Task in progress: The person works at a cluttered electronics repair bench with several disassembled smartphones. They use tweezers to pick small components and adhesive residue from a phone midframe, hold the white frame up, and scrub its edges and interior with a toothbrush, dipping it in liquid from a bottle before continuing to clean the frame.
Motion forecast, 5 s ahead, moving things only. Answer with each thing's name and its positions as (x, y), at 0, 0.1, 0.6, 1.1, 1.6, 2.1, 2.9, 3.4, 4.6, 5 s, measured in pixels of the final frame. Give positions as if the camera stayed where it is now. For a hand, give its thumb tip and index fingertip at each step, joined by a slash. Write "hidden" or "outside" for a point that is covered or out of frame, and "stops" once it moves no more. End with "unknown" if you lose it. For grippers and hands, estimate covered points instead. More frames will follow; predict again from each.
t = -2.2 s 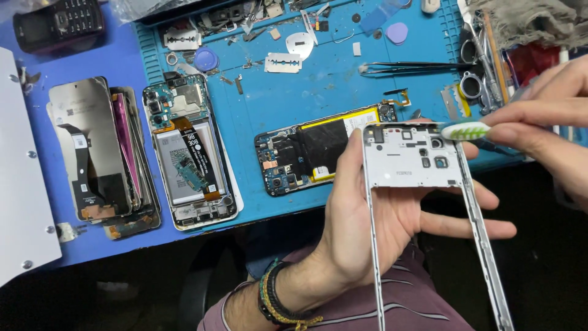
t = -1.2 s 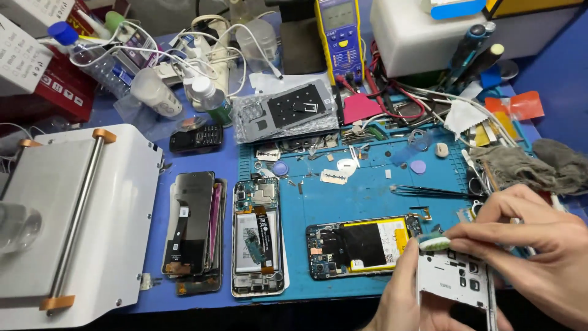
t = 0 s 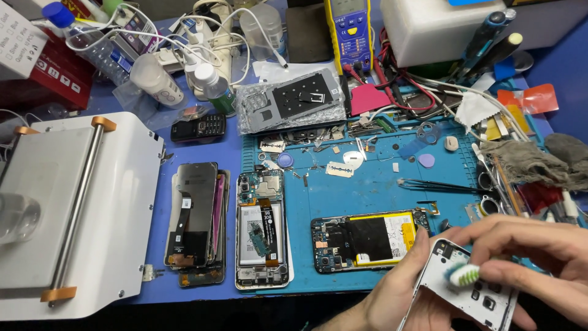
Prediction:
white phone midframe: (455, 303) (455, 304) (422, 254) (387, 237) (390, 238) (403, 250) (450, 268) (425, 250) (442, 260) (443, 264)
green and white toothbrush: (475, 273) (473, 277) (477, 230) (529, 234) (515, 241) (465, 242) (450, 228) (446, 232) (446, 220) (441, 217)
left hand: (420, 227)/(475, 229) (407, 222)/(468, 233) (483, 296)/(404, 177) (415, 257)/(392, 197) (419, 261)/(396, 201) (459, 321)/(408, 211) outside/(459, 220) (468, 303)/(402, 181) outside/(424, 184) (480, 330)/(424, 187)
right hand: (488, 273)/(477, 278) (489, 273)/(477, 276) (492, 239)/(480, 228) (536, 240)/(530, 229) (524, 244)/(526, 231) (476, 249)/(480, 242) (464, 237)/(466, 232) (458, 240)/(456, 236) (458, 234)/(461, 229) (454, 235)/(458, 232)

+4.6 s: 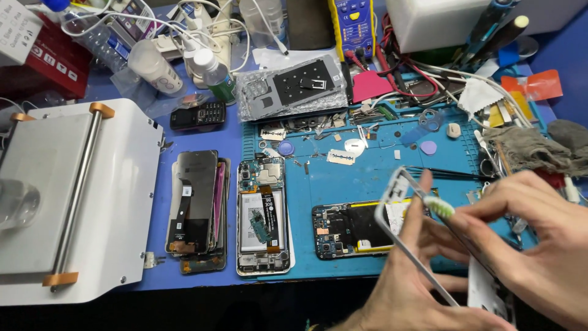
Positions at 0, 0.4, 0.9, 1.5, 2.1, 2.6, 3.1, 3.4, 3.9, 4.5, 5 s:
white phone midframe: (446, 253) (446, 257) (457, 265) (380, 223) (421, 265) (435, 267) (436, 267) (434, 282) (438, 297) (446, 298) (450, 302)
green and white toothbrush: (449, 211) (445, 209) (435, 197) (507, 239) (521, 242) (476, 228) (463, 251) (460, 267) (502, 216) (460, 228) (438, 225)
left hand: (491, 326)/(427, 175) (486, 325)/(427, 178) outside/(452, 196) (424, 259)/(348, 154) (374, 254)/(404, 179) (400, 272)/(418, 185) (384, 222)/(439, 199) (378, 209)/(426, 183) (371, 205)/(434, 192) (400, 211)/(455, 201) (401, 216)/(459, 204)
right hand: (462, 226)/(465, 221) (457, 227)/(462, 224) (451, 216)/(456, 215) (516, 245)/(510, 252) (529, 253)/(536, 242) (487, 243)/(480, 231) (482, 264)/(477, 253) (476, 281)/(469, 271) (511, 227)/(513, 218) (479, 234)/(475, 227) (457, 235)/(450, 225)

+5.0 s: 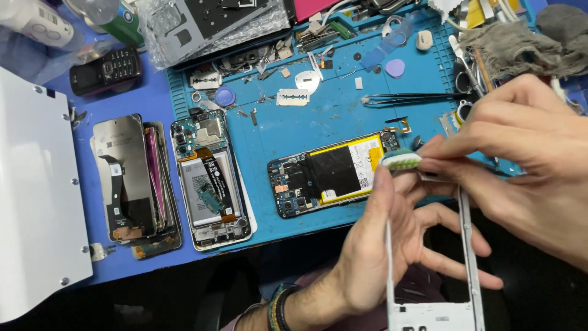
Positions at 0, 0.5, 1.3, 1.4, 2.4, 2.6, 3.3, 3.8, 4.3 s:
white phone midframe: (432, 257) (423, 251) (437, 251) (419, 249) (385, 250) (350, 237) (358, 251) (370, 264) (376, 262)
green and white toothbrush: (418, 162) (426, 154) (422, 155) (451, 150) (458, 139) (465, 129) hidden hidden hidden
black tweezers: (415, 98) (415, 98) (415, 98) (415, 98) (415, 98) (415, 98) (409, 110) (395, 160) (395, 176)
left hand: (374, 165)/(445, 133) (362, 169)/(422, 124) (377, 167)/(438, 123) (372, 173)/(431, 124) (325, 180)/(386, 124) (273, 166)/(337, 118) (281, 186)/(339, 129) (284, 172)/(359, 121) (304, 173)/(371, 123)
right hand: (441, 170)/(433, 160) (449, 166)/(439, 158) (447, 163)/(437, 153) (459, 160)/(454, 154) (474, 150)/(470, 141) (486, 136)/(475, 125) (426, 104)/(414, 91) (443, 165)/(420, 142) (434, 184)/(399, 156)

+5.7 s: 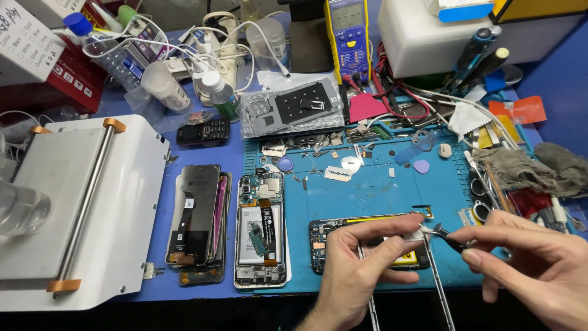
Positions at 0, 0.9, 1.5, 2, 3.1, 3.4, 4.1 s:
white phone midframe: (404, 299) (411, 303) (409, 304) (410, 306) (417, 284) (432, 279) (405, 302)
black tweezers: (457, 243) (470, 245) (470, 252) (469, 254) (454, 264) (473, 250) (496, 231)
left hand: (405, 240)/(416, 226) (424, 247)/(435, 242) (429, 258)/(432, 250) (431, 260)/(434, 250) (391, 223)/(400, 186) (356, 216)/(379, 178) (353, 212)/(413, 198)
right hand: (473, 259)/(456, 240) (479, 261)/(454, 240) (490, 265)/(466, 245) (491, 268)/(464, 248) (471, 273)/(455, 253) (489, 263)/(470, 241) (505, 244)/(493, 226)

